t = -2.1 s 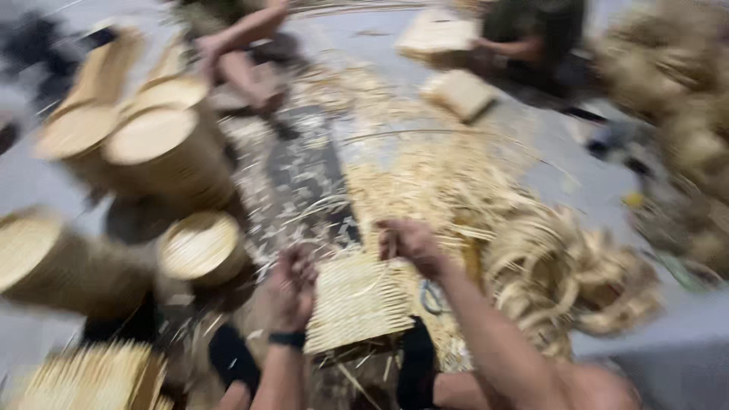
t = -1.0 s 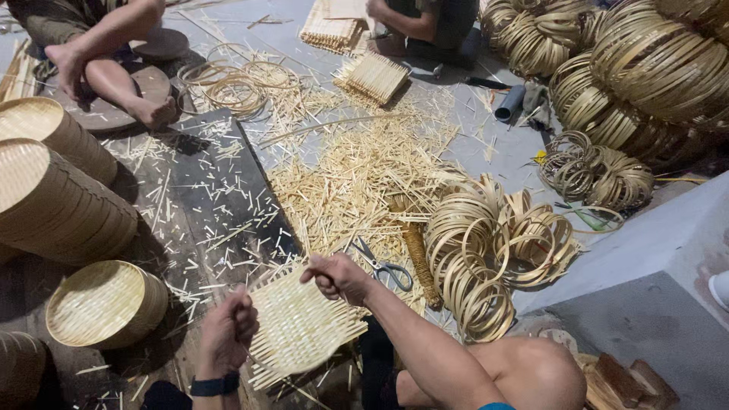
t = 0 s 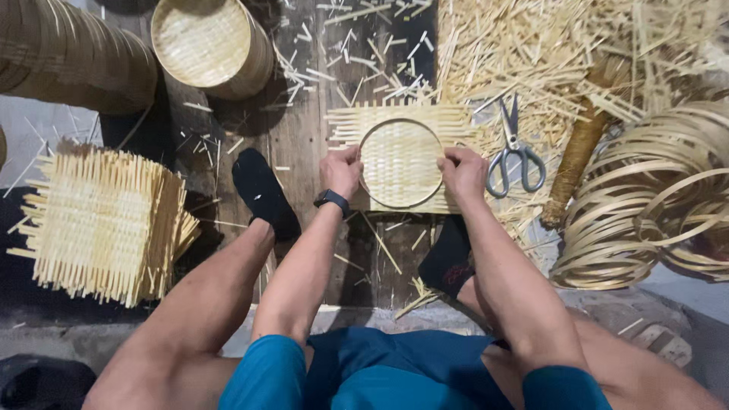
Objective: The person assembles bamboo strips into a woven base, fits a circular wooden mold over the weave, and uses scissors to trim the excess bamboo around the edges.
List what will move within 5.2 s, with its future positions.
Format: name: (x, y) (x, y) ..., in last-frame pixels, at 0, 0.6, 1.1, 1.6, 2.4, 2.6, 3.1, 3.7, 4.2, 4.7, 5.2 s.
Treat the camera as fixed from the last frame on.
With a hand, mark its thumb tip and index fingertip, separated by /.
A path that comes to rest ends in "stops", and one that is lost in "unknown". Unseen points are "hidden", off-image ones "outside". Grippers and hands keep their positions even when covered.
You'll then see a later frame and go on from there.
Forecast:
woven bamboo mat: (401, 157) (401, 157) (401, 157) (393, 161) (392, 149) (392, 157) (434, 133) (397, 160) (392, 165) (388, 167) (391, 171)
dark round wooden mold: hidden hidden hidden hidden hidden hidden (418, 158) (387, 168) (386, 171) (384, 172) (387, 178)
gray-handled scissors: (513, 148) (513, 148) (513, 148) (513, 148) (513, 148) (513, 148) (513, 148) (504, 165) (473, 180) (445, 165) (440, 162)
left hand: (361, 158)/(361, 151) (358, 164)/(356, 154) (360, 167)/(352, 160) (372, 132)/(366, 125) (394, 114)/(394, 117) (394, 118)/(390, 125) (419, 149)/(417, 117) (416, 178)/(383, 136) (403, 199)/(412, 153) (408, 187)/(391, 143) (404, 203)/(410, 152)
right hand: (441, 159)/(446, 151) (441, 161)/(445, 153) (441, 163)/(445, 156) (405, 178)/(422, 149) (397, 118)/(396, 113) (407, 126)/(410, 140) (585, 125)/(588, 136) (500, 196)/(522, 182) (469, 194)/(487, 176) (460, 175)/(472, 168) (457, 176)/(471, 162)

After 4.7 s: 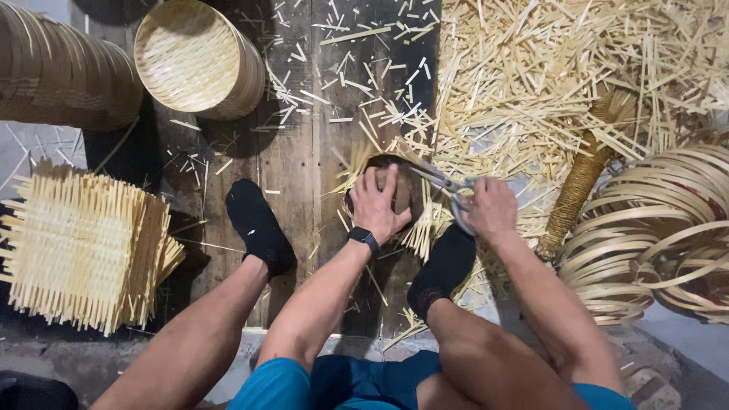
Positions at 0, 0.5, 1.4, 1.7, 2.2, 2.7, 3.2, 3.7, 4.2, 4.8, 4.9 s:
gray-handled scissors: (449, 187) (445, 183) (444, 183) (446, 181) (443, 182) (449, 189) (450, 185) (450, 181) (448, 180) (516, 217) (512, 233)
left hand: (408, 210)/(393, 164) (402, 227)/(412, 175) (414, 219)/(407, 172) (404, 225)/(414, 177) (410, 222)/(393, 174) (395, 238)/(410, 185) (405, 227)/(397, 172) (408, 223)/(407, 176) (386, 229)/(415, 199) (410, 209)/(381, 164) (411, 209)/(383, 164)
right hand: (465, 197)/(478, 191) (461, 197)/(478, 184) (451, 201)/(478, 182) (455, 201)/(470, 183) (452, 205)/(477, 183) (456, 199)/(464, 183) (464, 197)/(477, 193) (467, 198)/(478, 190) (455, 196)/(475, 181) (506, 230)/(524, 210) (497, 243)/(494, 241)

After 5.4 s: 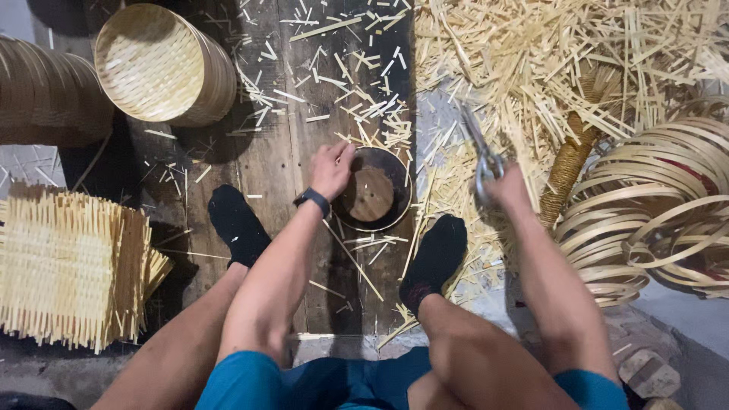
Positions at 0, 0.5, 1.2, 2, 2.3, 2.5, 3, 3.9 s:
woven bamboo mat: hidden hidden hidden (367, 199) (378, 187) (356, 192) (359, 161) (134, 52)
thin bamboo hoop: (369, 189) (383, 198) (381, 198) (373, 202) (381, 191) (356, 192) (359, 161) (134, 52)
dark round wooden mold: (370, 190) (370, 190) (370, 190) (379, 205) (392, 203) (453, 186) (494, 193) (493, 191)
left hand: (354, 146)/(347, 137) (393, 158)/(387, 159) (346, 197)/(341, 197) (357, 208)/(348, 186) (354, 193)/(354, 179) (317, 168)/(324, 174) (368, 216)/(371, 195) (175, 121)/(176, 105)
right hand: (481, 182)/(497, 171) (421, 191)/(425, 194) (417, 205)/(418, 203) (392, 220)/(424, 177) (394, 213)/(410, 173) (468, 183)/(479, 161) (474, 194)/(514, 169) (475, 196)/(517, 167)

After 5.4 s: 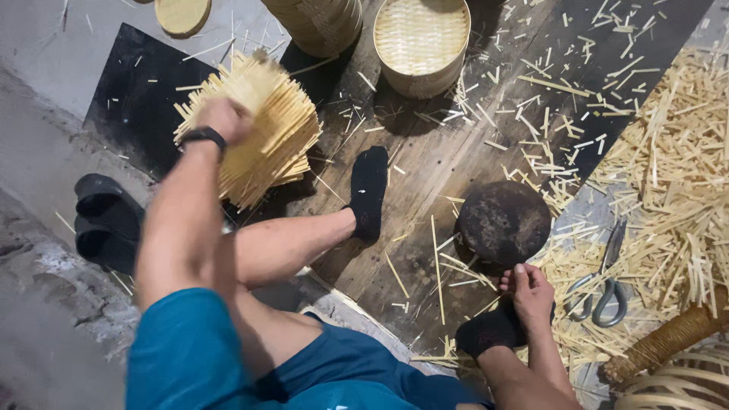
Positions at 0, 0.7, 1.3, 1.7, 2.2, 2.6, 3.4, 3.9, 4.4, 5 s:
woven bamboo mat: (245, 100) (502, 228) (497, 228) (505, 224) (511, 229) (515, 234) stops
thin bamboo hoop: hidden hidden hidden hidden hidden outside (574, 361) (564, 266) (538, 280) (522, 250)
left hand: (242, 115)/(242, 116) (483, 284)/(498, 275) (452, 210)/(445, 201) (468, 252)/(512, 238) (475, 260)/(512, 246) (563, 272)/(598, 238) (586, 225)/(552, 274) (525, 174)/(530, 199) (545, 207)/(526, 224) (501, 190)/(499, 209)
right hand: (519, 267)/(514, 267) (536, 261)/(536, 260) (534, 259)/(535, 260) (538, 256)/(541, 255) outside outside (581, 289)/(583, 292) (701, 270)/(648, 264) (631, 252)/(617, 285) (595, 262)/(584, 257)

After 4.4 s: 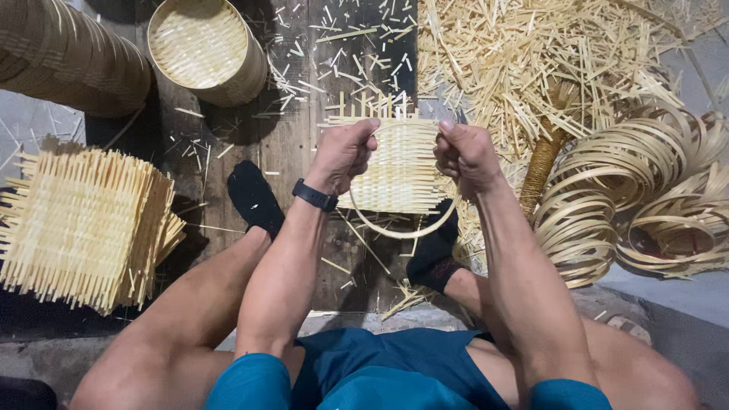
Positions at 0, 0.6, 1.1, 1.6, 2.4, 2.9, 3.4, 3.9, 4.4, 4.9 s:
woven bamboo mat: (390, 162) (390, 162) (390, 162) (390, 162) (390, 162) (378, 143) (377, 139) (372, 161) (403, 129) (388, 164)
thin bamboo hoop: (403, 182) (386, 167) (379, 171) (378, 168) (376, 167) (381, 158) (377, 147) (372, 164) hidden hidden
left hand: (374, 120)/(369, 143) (341, 128)/(350, 145) (340, 165)/(335, 165) (339, 162)/(333, 160) (337, 162)/(333, 161) (369, 128)/(365, 112) (370, 111)/(371, 112) (364, 124)/(362, 132) (391, 136)/(386, 113) (389, 190)/(397, 153)
right hand: (447, 118)/(455, 149) (436, 143)/(430, 145) (414, 167)/(419, 156) (415, 162)/(420, 157) (415, 161)/(417, 160) (356, 199)/(364, 152) (376, 184)/(370, 171) (382, 121)/(379, 121) (544, 134)/(552, 138) (469, 196)/(487, 180)

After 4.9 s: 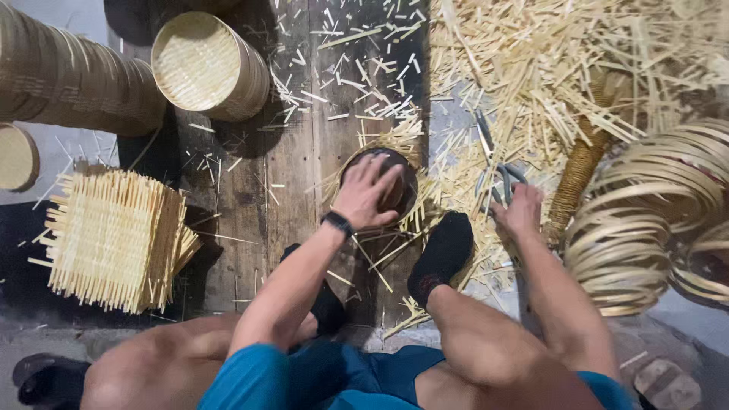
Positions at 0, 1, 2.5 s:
dark round wooden mold: (378, 187) (384, 172) (382, 174)
gray-handled scissors: (494, 166) (448, 197) (443, 170)
woven bamboo mat: (383, 182) (388, 167) (383, 170)
left hand: (388, 208)/(393, 170) (396, 166)/(349, 156) (411, 192)/(384, 147)
right hand: (493, 205)/(516, 186) (449, 213)/(473, 205) (451, 180)/(469, 167)

